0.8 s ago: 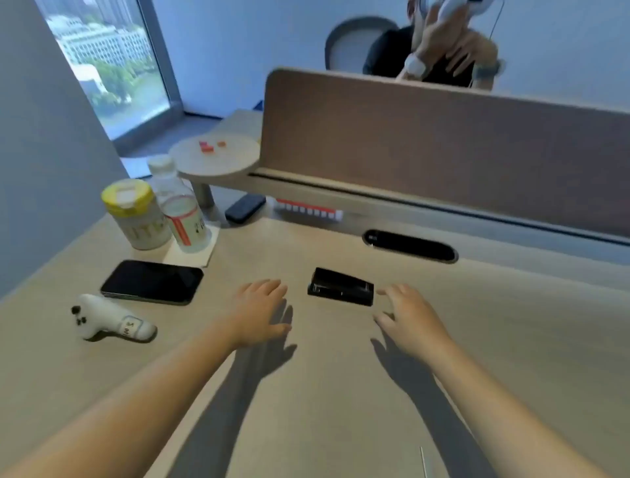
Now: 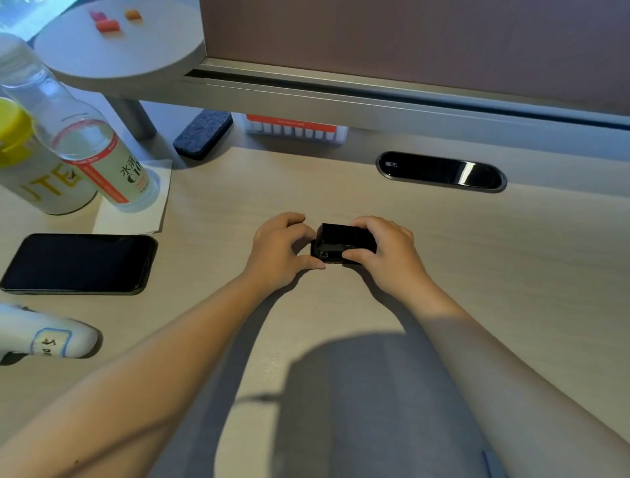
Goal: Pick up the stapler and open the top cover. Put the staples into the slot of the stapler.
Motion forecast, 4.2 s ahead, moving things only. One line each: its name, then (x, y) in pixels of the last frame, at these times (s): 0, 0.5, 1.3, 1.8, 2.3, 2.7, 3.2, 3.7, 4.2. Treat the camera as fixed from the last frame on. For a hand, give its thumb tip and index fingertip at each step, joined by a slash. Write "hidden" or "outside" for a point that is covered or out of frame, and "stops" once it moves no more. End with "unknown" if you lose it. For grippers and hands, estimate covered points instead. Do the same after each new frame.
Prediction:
black stapler: (345, 243) (365, 250) (386, 258) (406, 348) (418, 404) (400, 473) outside outside (393, 477)
silver strip of staples: (492, 464) (492, 464) (492, 464) (492, 464) (473, 476) outside outside outside outside
left hand: (323, 263)/(315, 238) (321, 262)/(315, 238) (333, 284)/(321, 259) (353, 376)/(338, 346) (362, 438)/(342, 391) outside/(342, 449) outside/(347, 467) outside/(349, 461) outside/(344, 454)
right hand: (343, 246)/(345, 226) (406, 226)/(413, 204) (442, 277)/(456, 253) (450, 470)/(473, 419) outside/(480, 466) outside outside outside outside

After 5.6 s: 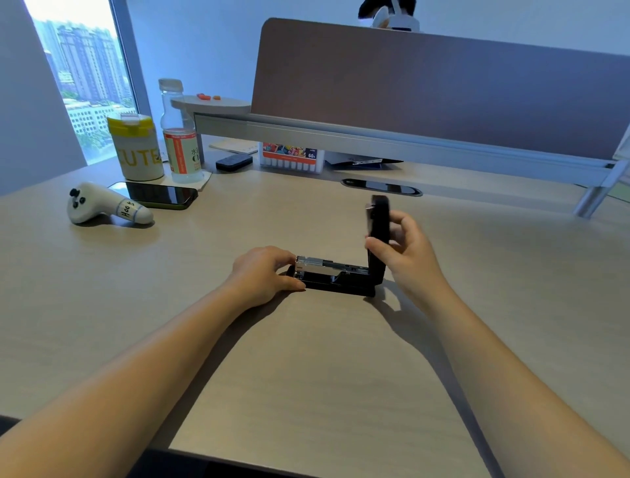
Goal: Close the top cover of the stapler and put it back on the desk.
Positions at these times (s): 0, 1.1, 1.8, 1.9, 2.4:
black stapler: (346, 276) (334, 268) (334, 269) (334, 267) (342, 222)
left hand: (304, 279)/(301, 260) (320, 241)/(301, 247) (307, 283)/(294, 264) (305, 279)/(294, 262) (319, 225)/(312, 220)
right hand: (365, 237)/(369, 215) (350, 286)/(360, 256) (361, 286)/(371, 274) (361, 283)/(369, 274) (364, 234)/(371, 232)

